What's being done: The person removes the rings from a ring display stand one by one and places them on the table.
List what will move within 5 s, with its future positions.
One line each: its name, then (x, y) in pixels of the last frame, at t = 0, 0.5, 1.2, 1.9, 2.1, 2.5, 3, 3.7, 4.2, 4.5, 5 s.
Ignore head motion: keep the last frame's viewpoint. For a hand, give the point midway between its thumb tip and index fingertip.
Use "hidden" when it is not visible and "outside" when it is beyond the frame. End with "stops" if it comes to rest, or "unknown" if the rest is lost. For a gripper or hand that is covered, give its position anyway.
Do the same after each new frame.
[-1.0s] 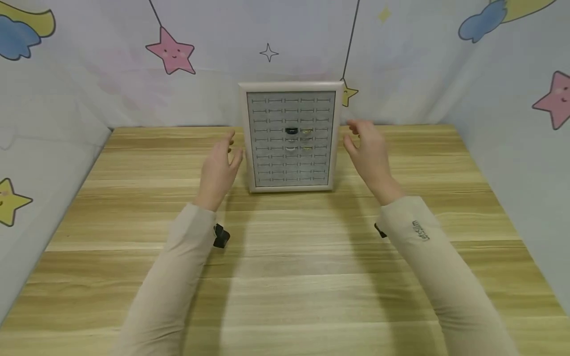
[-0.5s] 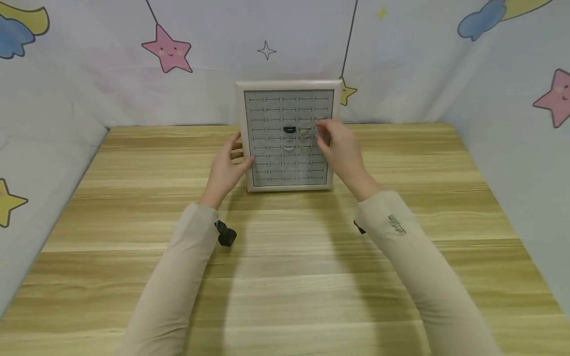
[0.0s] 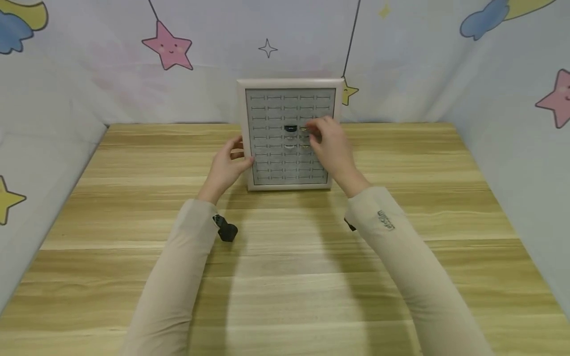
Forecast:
gold ring: (305, 129) (305, 130) (310, 127) (361, 119) (366, 133) (367, 158) (363, 168) stops
right hand: (304, 132) (301, 132) (306, 130) (356, 120) (361, 130) (363, 154) (360, 166) (369, 153) (353, 125) (329, 128) (304, 137)

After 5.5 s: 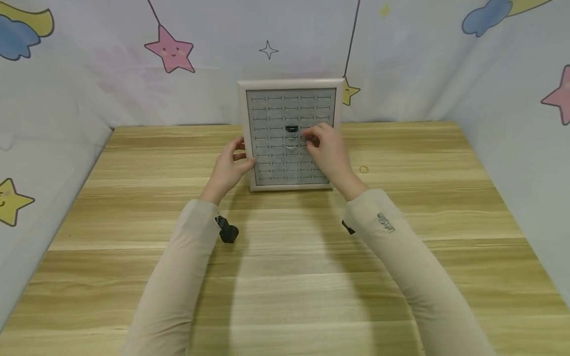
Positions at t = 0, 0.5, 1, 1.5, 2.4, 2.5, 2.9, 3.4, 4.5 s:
gold ring: (306, 138) (306, 139) (307, 138) (309, 133) (364, 129) (369, 134) (376, 155) (373, 168) (373, 171)
right hand: (300, 140) (299, 140) (301, 140) (304, 136) (356, 129) (360, 134) (369, 153) (368, 166) (354, 125)

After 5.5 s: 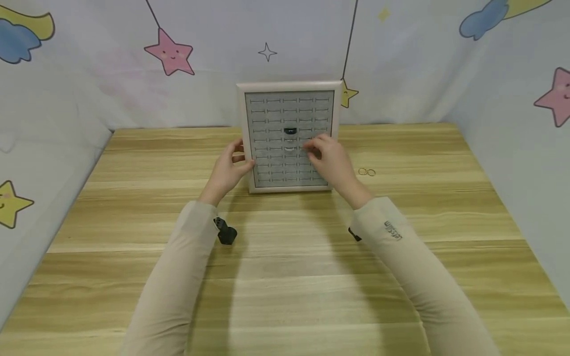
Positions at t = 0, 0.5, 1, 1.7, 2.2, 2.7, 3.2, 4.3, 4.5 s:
gold ring: (305, 149) (306, 149) (305, 150) (310, 144) (344, 127) (381, 151) (383, 173) stops
right hand: (302, 152) (300, 150) (299, 151) (306, 145) (338, 128) (372, 147) (377, 170) (381, 156) (379, 141)

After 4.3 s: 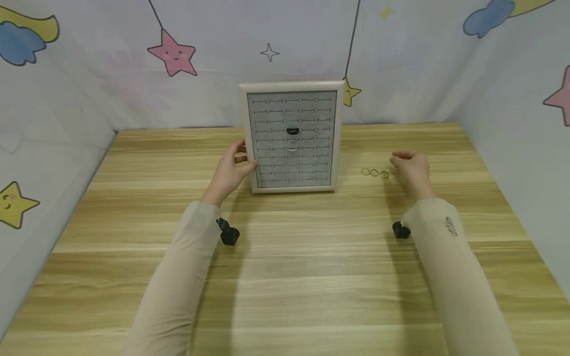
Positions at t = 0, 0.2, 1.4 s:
right hand: (384, 156) (382, 140) (294, 134)

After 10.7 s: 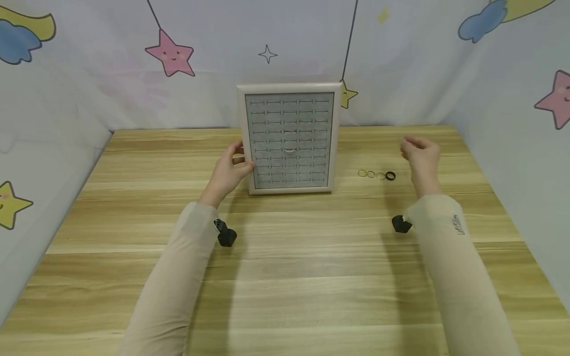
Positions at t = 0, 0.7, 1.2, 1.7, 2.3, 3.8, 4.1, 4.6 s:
thin silver ring: (403, 141) (400, 174) stops
right hand: (393, 140) (393, 173) (392, 175) (393, 172) (380, 135) (286, 153) stops

